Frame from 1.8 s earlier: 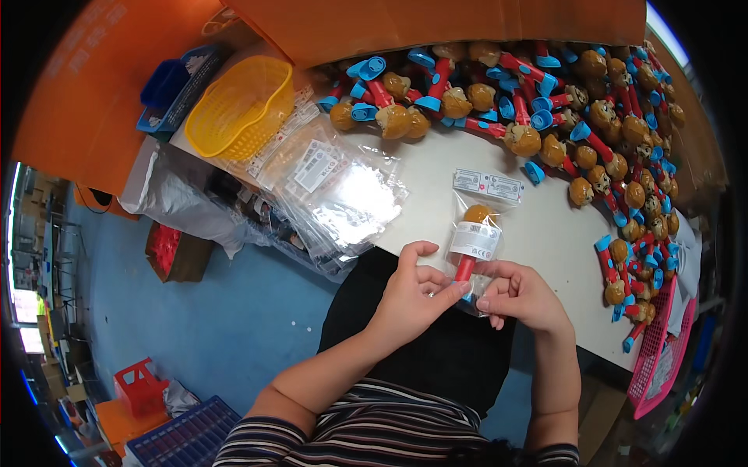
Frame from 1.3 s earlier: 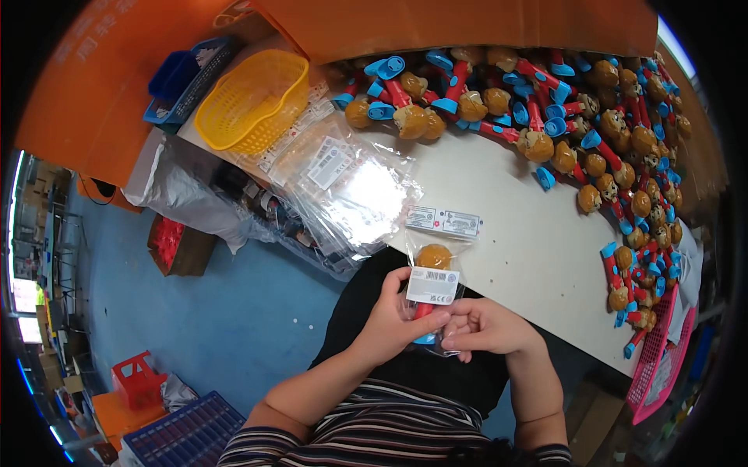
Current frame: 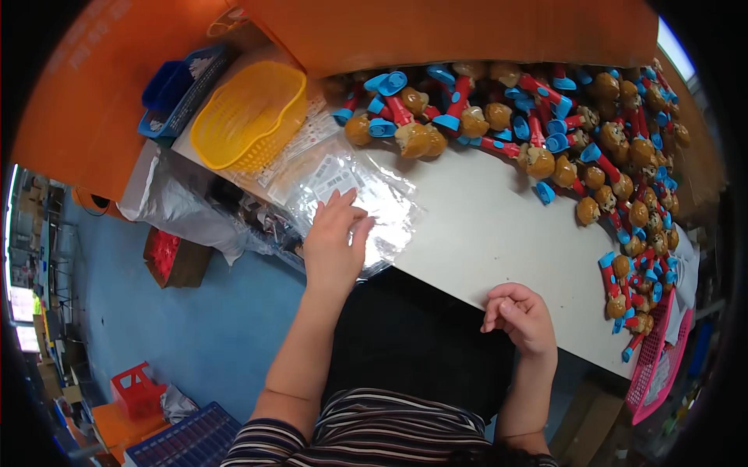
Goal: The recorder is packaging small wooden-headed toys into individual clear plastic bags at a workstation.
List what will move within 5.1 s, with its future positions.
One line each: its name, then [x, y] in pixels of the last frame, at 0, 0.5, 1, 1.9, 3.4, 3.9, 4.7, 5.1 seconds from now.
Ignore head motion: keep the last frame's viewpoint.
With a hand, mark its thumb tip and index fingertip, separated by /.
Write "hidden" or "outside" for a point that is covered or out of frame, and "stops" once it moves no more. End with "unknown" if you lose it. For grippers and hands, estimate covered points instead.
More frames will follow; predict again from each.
clear plastic bag with label: [345, 193] [401, 213] [418, 220] [440, 241] [484, 237] [476, 236] [478, 242] [474, 246]
red and blue toy with brown head: [610, 284] [610, 284] [610, 284] [607, 266] [501, 295] [505, 278] [490, 265] [478, 253]
left hand: [372, 225]/[363, 210] [436, 253]/[435, 237] [462, 289]/[463, 266] [465, 286]/[469, 283] [492, 290]/[498, 284] [494, 287]/[496, 283] [509, 307]/[513, 300] [500, 313]/[505, 305]
right hand: [503, 303]/[491, 295] [460, 246]/[448, 240] [465, 241]/[466, 255] [605, 267]/[618, 242] [503, 316]/[511, 319] [513, 314]/[525, 292] [505, 315]/[516, 300] [501, 298]/[526, 279]

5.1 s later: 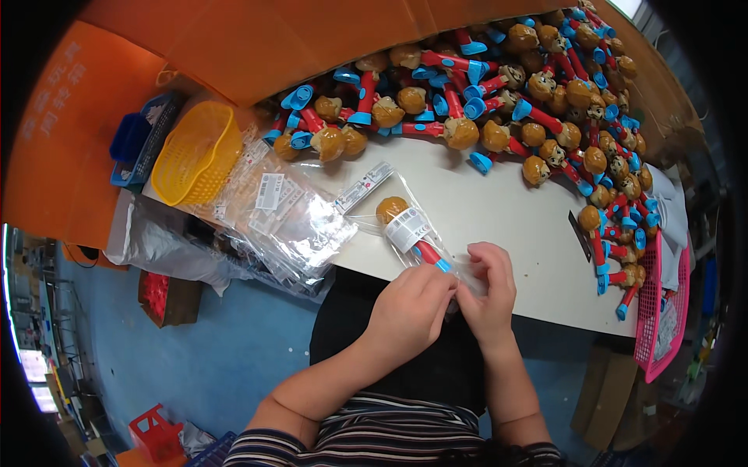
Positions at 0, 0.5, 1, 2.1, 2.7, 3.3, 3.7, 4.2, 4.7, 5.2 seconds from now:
clear plastic bag with label: [408, 231] [408, 225] [412, 221] [413, 215] [418, 221] [409, 215] [414, 217] [406, 229] [404, 236] [408, 235]
left hand: [449, 293]/[450, 284] [451, 311]/[451, 297] [450, 299]/[452, 288] [451, 301]/[452, 293] [187, 190]/[198, 195] [398, 275]/[421, 255] [427, 283]/[443, 268] [390, 294]/[391, 285] [399, 309]/[404, 297] [399, 312]/[410, 302]
right hand: [452, 278]/[473, 253] [460, 277]/[456, 278] [456, 277]/[443, 282] [457, 275]/[448, 284] [466, 263]/[461, 275] [464, 266]/[462, 275] [466, 271]/[463, 274] [462, 286]/[459, 284] [463, 309]/[449, 283] [465, 292]/[454, 286]

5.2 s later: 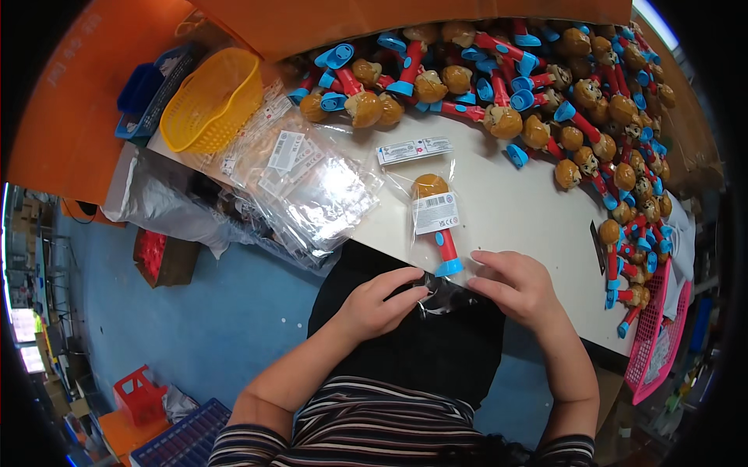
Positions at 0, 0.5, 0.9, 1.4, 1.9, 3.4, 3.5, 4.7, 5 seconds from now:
clear plastic bag with label: [435, 218] [437, 217] [436, 215] [438, 216] [447, 216] [449, 221] stops
red and blue toy with brown head: [439, 225] [441, 226] [439, 226] [442, 228] [449, 227] [452, 230] stops
left hand: [413, 298]/[428, 290] [410, 296]/[416, 288] [409, 291]/[415, 285] [411, 284]/[410, 284] [433, 333]/[424, 268] [423, 283]/[419, 286] [423, 282]/[419, 285] [423, 285]/[419, 284] [415, 281]/[412, 274]
right hand: [484, 286]/[476, 279] [477, 288]/[471, 283] [476, 282]/[478, 278] [475, 273]/[482, 275] [470, 288]/[479, 247] [492, 256]/[486, 249] [491, 256]/[484, 253] [480, 268]/[478, 274] [480, 272]/[479, 277]

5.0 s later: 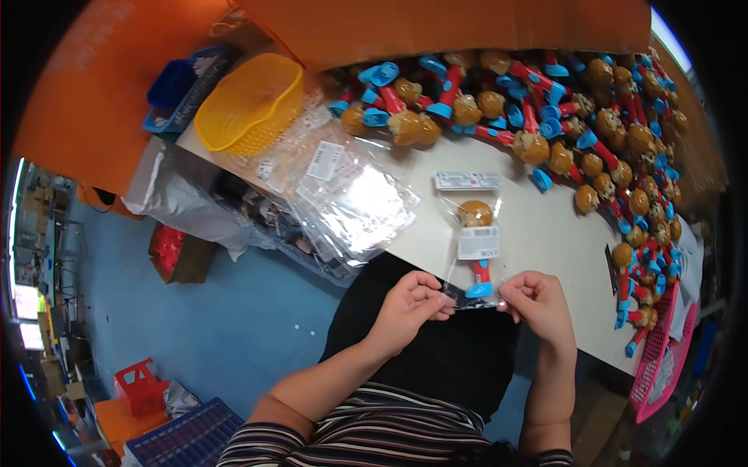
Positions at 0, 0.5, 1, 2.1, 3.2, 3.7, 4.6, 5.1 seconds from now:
clear plastic bag with label: [476, 242] [417, 302] [240, 210] hidden hidden hidden hidden hidden
red and blue toy with brown head: [478, 250] [419, 311] [244, 214] hidden hidden hidden hidden hidden
clear plastic bag with label: hidden hidden [325, 185] [342, 180] [404, 205] [413, 217] [427, 206] [436, 213]
red and blue toy with brown head: [624, 279] [624, 279] [624, 279] [624, 279] [624, 279] [620, 276] [500, 275] [505, 267]
left hand: [439, 294]/[437, 287] [428, 327]/[423, 296] [243, 218]/[249, 215] [377, 208]/[374, 198] [433, 258]/[438, 229] [445, 260]/[448, 255] [460, 249]/[457, 248] [476, 258]/[476, 253]
right hand: [502, 287]/[500, 293] [462, 347]/[459, 347] [501, 305]/[492, 310] [501, 289]/[491, 297] [456, 233]/[459, 234] [620, 292]/[632, 290] [511, 297]/[520, 284] [508, 293]/[519, 278]

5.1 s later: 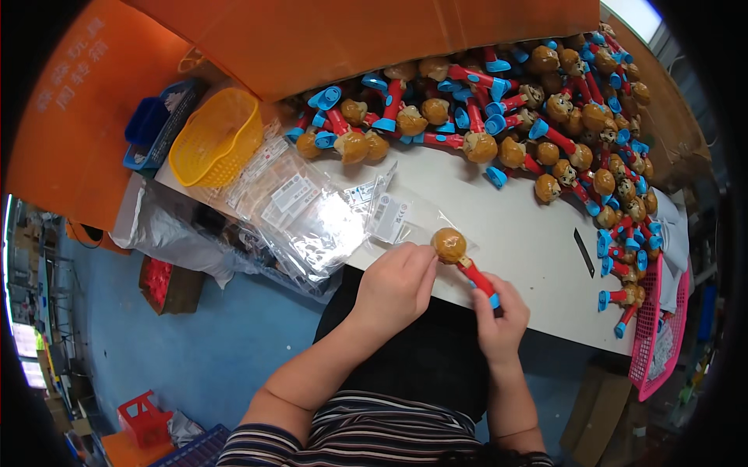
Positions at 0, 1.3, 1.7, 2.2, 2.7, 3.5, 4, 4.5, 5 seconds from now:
clear plastic bag with label: [400, 223] [413, 221] [424, 228] [411, 227] [402, 225] stops
red and blue toy with brown head: [467, 267] [428, 246] [428, 235] [412, 231] [402, 224] stops
left hand: [434, 262]/[432, 257] [438, 285]/[437, 279] [449, 295]/[448, 289] [429, 292]/[427, 276] [420, 292]/[423, 282] [419, 282]/[427, 255] [438, 298]/[437, 286] [442, 301]/[440, 294] [439, 299]/[436, 288]
right hand: [476, 292]/[484, 276] [445, 296]/[459, 277] [448, 287]/[458, 286] [440, 284]/[454, 279] [425, 269]/[440, 265] [457, 277]/[451, 281] [453, 279]/[444, 283] stops

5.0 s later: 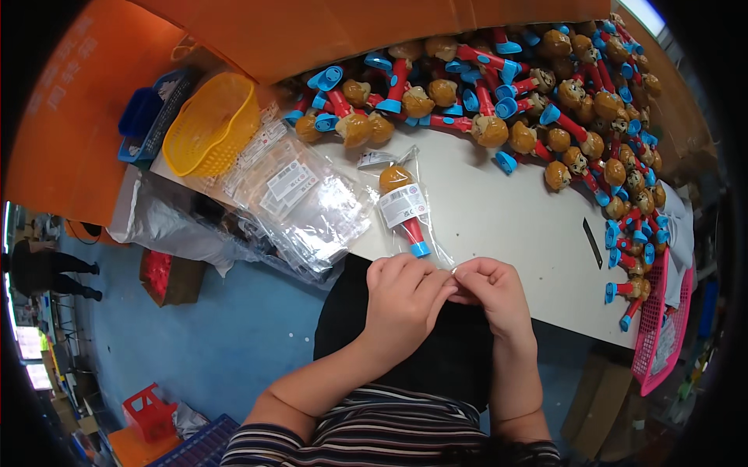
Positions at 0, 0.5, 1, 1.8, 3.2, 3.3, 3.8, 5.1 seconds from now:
clear plastic bag with label: [404, 211] [409, 214] [403, 209] [410, 214] [414, 220] [418, 220] stops
red and blue toy with brown head: [407, 212] [411, 212] [407, 209] [411, 210] [415, 217] [419, 218] [417, 220] [422, 224]
left hand: [446, 290]/[443, 278] [426, 302]/[422, 296] [445, 287]/[446, 277] [170, 117]/[174, 118] [396, 291]/[401, 278] [404, 299]/[400, 277] [406, 303]/[410, 286] [399, 293]/[404, 289]
right hand: [462, 269]/[452, 274] [461, 263]/[453, 268] [459, 268]/[450, 271] [460, 266]/[452, 272] [459, 279]/[450, 269] [458, 285]/[455, 274] [461, 289]/[457, 281] [458, 262]/[461, 267]

